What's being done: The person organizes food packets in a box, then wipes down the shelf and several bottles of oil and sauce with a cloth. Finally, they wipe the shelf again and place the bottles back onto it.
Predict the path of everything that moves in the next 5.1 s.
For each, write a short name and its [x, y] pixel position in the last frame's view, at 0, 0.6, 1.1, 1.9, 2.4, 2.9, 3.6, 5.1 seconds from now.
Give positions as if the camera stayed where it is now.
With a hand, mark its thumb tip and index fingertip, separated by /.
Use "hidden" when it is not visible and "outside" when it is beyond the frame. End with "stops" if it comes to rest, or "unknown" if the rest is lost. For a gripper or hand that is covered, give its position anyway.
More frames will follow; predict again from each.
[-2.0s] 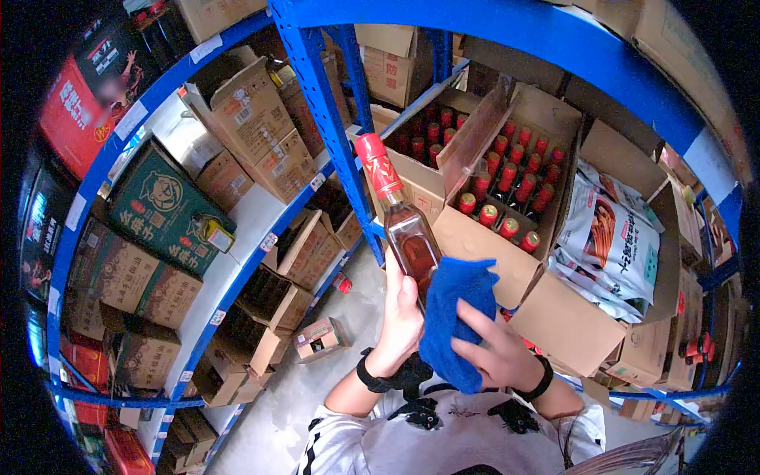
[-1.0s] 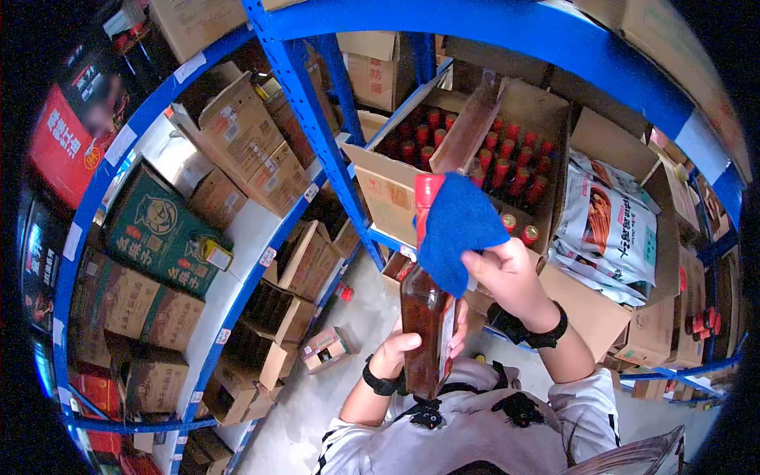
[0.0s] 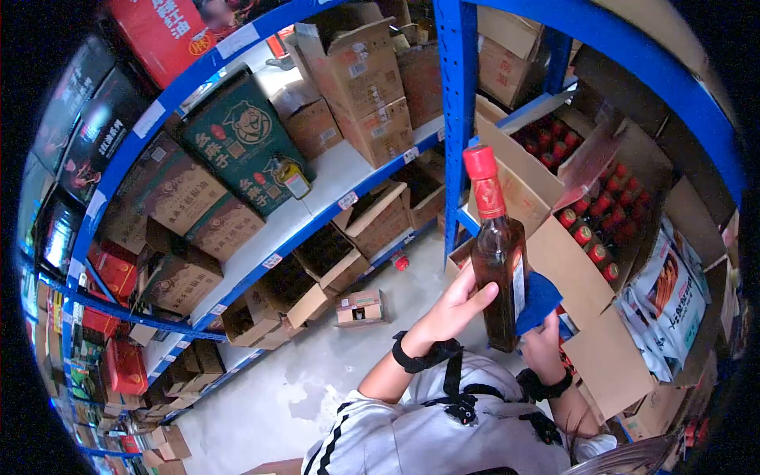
red-capped bottle of amber oil: [498, 255] [492, 285] [447, 268] [486, 284] [462, 265] [474, 277] [495, 283] [552, 203]
blue cloth: [538, 299] [534, 281] [514, 301] [524, 312] [513, 300] [509, 314] [486, 342] [612, 164]
left hand: [500, 293]/[500, 250] [502, 310]/[491, 272] [445, 290]/[452, 239] [508, 316]/[490, 254] [469, 282]/[470, 242] [472, 266]/[463, 235] [474, 305]/[519, 222] [508, 257]/[519, 205]
right hand: [513, 322]/[527, 287] [513, 312]/[513, 285] [497, 328]/[501, 299] [531, 306]/[517, 300] [505, 329]/[515, 294] [491, 338]/[501, 305] [520, 335]/[490, 317] [580, 177]/[606, 141]

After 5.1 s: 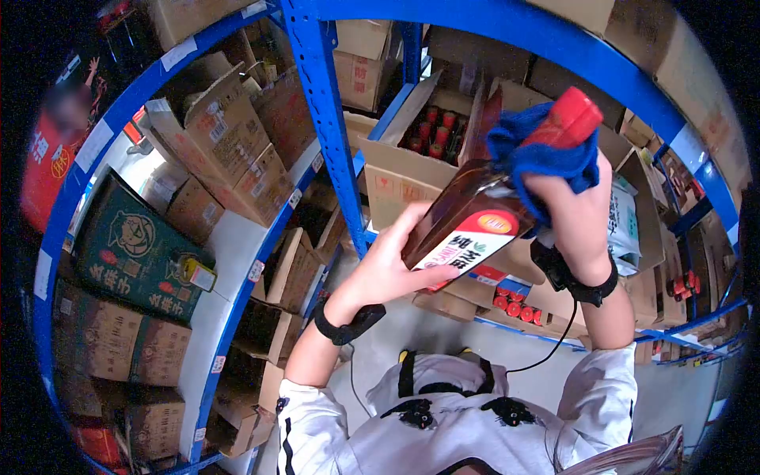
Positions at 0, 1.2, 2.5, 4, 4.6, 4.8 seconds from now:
red-capped bottle of amber oil: [484, 208] [453, 85] [461, 103] [467, 101] stops
blue cloth: [540, 154] [494, 82] [483, 87] [488, 95] [471, 111] [472, 115]
open carton of amber oil bottles: [424, 148] [431, 146] [425, 138] [439, 139] [433, 135] [436, 134]
left hand: [457, 270]/[443, 217] [410, 184]/[407, 171] [409, 196]/[402, 191] [419, 186]/[416, 172] [419, 187]/[415, 175] [422, 178]/[419, 165]
right hand: [514, 179]/[527, 132] [478, 99]/[490, 66] [472, 84]/[500, 76] [480, 78]/[513, 76] [463, 99]/[488, 105] [462, 102]/[487, 105]

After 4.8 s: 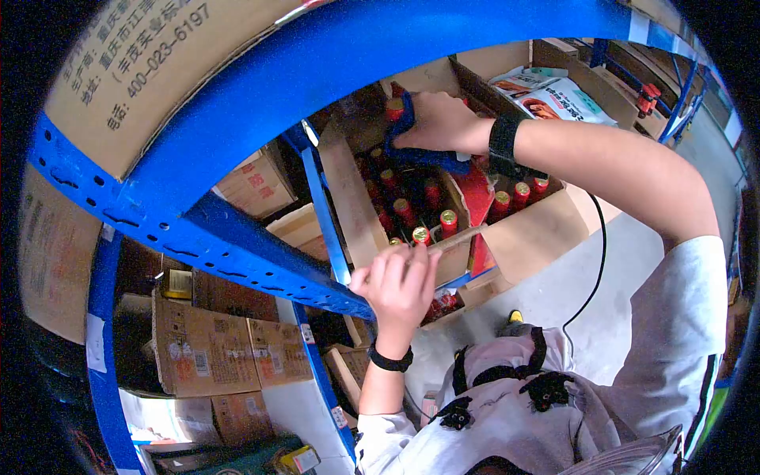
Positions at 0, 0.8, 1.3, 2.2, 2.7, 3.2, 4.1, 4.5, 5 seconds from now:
red-capped bottle of amber oil: [398, 133] [405, 148] stops
blue cloth: [416, 145] [526, 204] [525, 199] [599, 216] [538, 253] [622, 232] [604, 196] [566, 220] [564, 292]
open carton of amber oil bottles: [401, 196] [407, 200] [404, 231] stops
open red carton of red-capped bottles: [513, 190] [489, 146] [486, 152] [495, 156] [492, 182] stops
open cardboard box of food packets: [552, 107] [552, 107] [552, 107] [552, 107] [552, 107] [552, 107] [563, 118] [567, 123] [565, 135]
left hand: [435, 255]/[425, 249] [496, 278]/[506, 255] [499, 285]/[495, 245] [491, 215]/[476, 223] [512, 266]/[509, 272] [604, 257]/[611, 237] unknown
right hand: [399, 141]/[418, 120] [512, 228]/[505, 204] [515, 222]/[509, 204] [603, 224]/[614, 208] [540, 269]/[537, 254] [621, 247]/[626, 226] [605, 204]/[611, 195] [564, 232]/[566, 217] [550, 273]/[543, 248]

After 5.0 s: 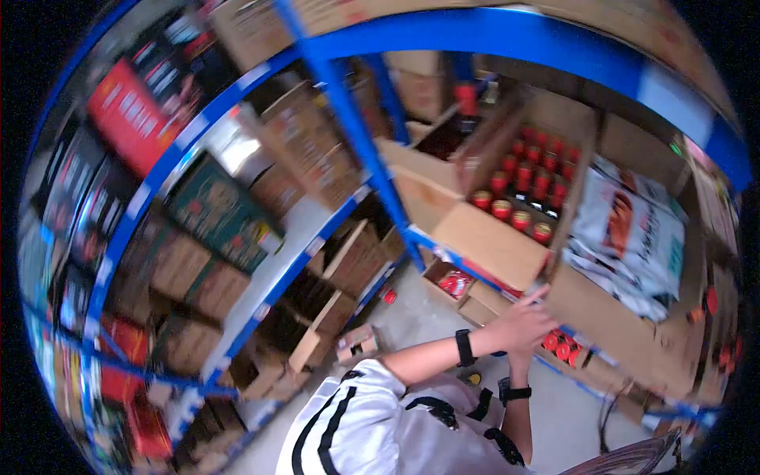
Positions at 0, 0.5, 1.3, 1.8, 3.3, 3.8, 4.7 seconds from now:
blue cloth: [487, 344] [381, 354] [294, 390] [285, 309] [271, 272] [276, 259] [314, 236]
left hand: [539, 332]/[558, 317] [378, 362]/[371, 335] [289, 397]/[287, 401] [264, 308]/[265, 312] [256, 274]/[258, 272] [260, 249]/[263, 253] [264, 229]/[257, 230]
right hand: [503, 329]/[523, 311] [390, 350]/[387, 337] [303, 383]/[300, 378] [304, 300]/[310, 297] [276, 255]/[273, 254] [293, 242]/[288, 252] [317, 229]/[314, 230]

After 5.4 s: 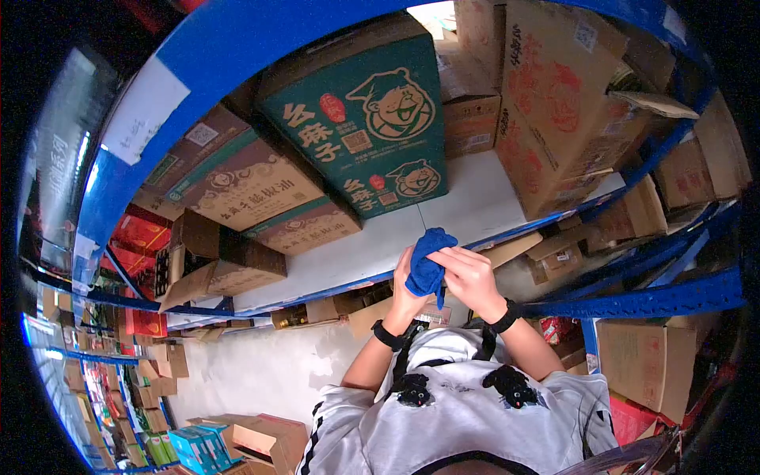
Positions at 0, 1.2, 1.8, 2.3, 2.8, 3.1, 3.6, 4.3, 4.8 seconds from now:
blue cloth: [429, 264] [460, 270] [471, 273] [442, 292] [437, 281] [436, 258] [465, 281] [467, 279] [476, 246]
small black-capped bottle of yellow oil: hidden [417, 282] [424, 266] [387, 271] [413, 269] [437, 313] [433, 324] [439, 264] [452, 263]
left hand: [441, 266]/[431, 243] [379, 290]/[386, 256] [438, 323]/[403, 246] [350, 303]/[404, 237] [393, 301]/[417, 266] [431, 315]/[439, 281] [419, 341]/[455, 314] [429, 292]/[412, 250] [450, 308]/[435, 266]
right hand: [447, 267]/[435, 254] [463, 285]/[453, 259] [476, 283]/[461, 254] [413, 342]/[435, 289] [400, 338]/[412, 280] [428, 271]/[436, 252] [469, 304]/[471, 234] [449, 262]/[452, 245] [467, 248]/[465, 232]

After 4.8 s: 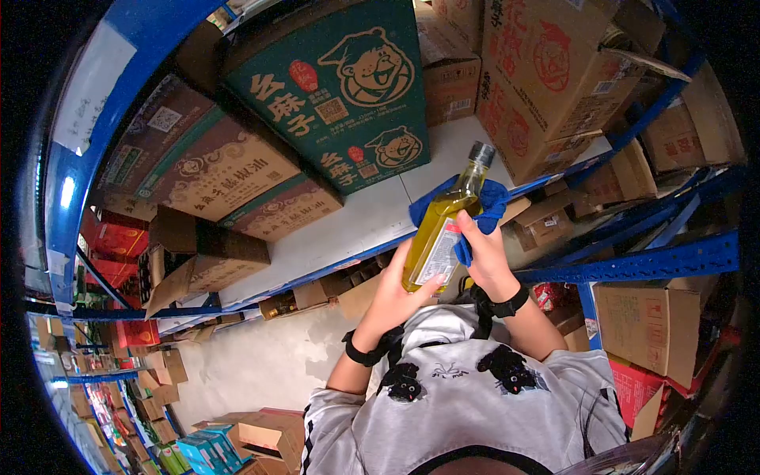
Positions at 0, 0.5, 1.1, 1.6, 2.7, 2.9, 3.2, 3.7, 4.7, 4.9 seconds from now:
blue cloth: [469, 211] [453, 248] [422, 263] [445, 263] [378, 217] [366, 222] [452, 178] [462, 161] [481, 173] [483, 172]
small black-capped bottle of yellow oil: [444, 232] [446, 229] [415, 286] [389, 269] [322, 327] [324, 317] [318, 316] [346, 283] [399, 191] [408, 168]
left hand: [446, 280]/[426, 236] [424, 275]/[437, 238] [382, 230]/[396, 228] [333, 235]/[350, 245] [299, 310]/[306, 310] [299, 299]/[305, 301] [291, 301]/[299, 304] [313, 266]/[323, 270] [394, 166]/[389, 164] [406, 156]/[402, 153]
right hand: [460, 214]/[456, 198] [447, 237]/[441, 230] [428, 288]/[409, 277] [433, 255]/[426, 247] [360, 256]/[367, 220] [362, 249]/[358, 221] [437, 184]/[445, 160] [437, 174]/[444, 151] [463, 186]/[479, 163] [463, 187]/[478, 163]

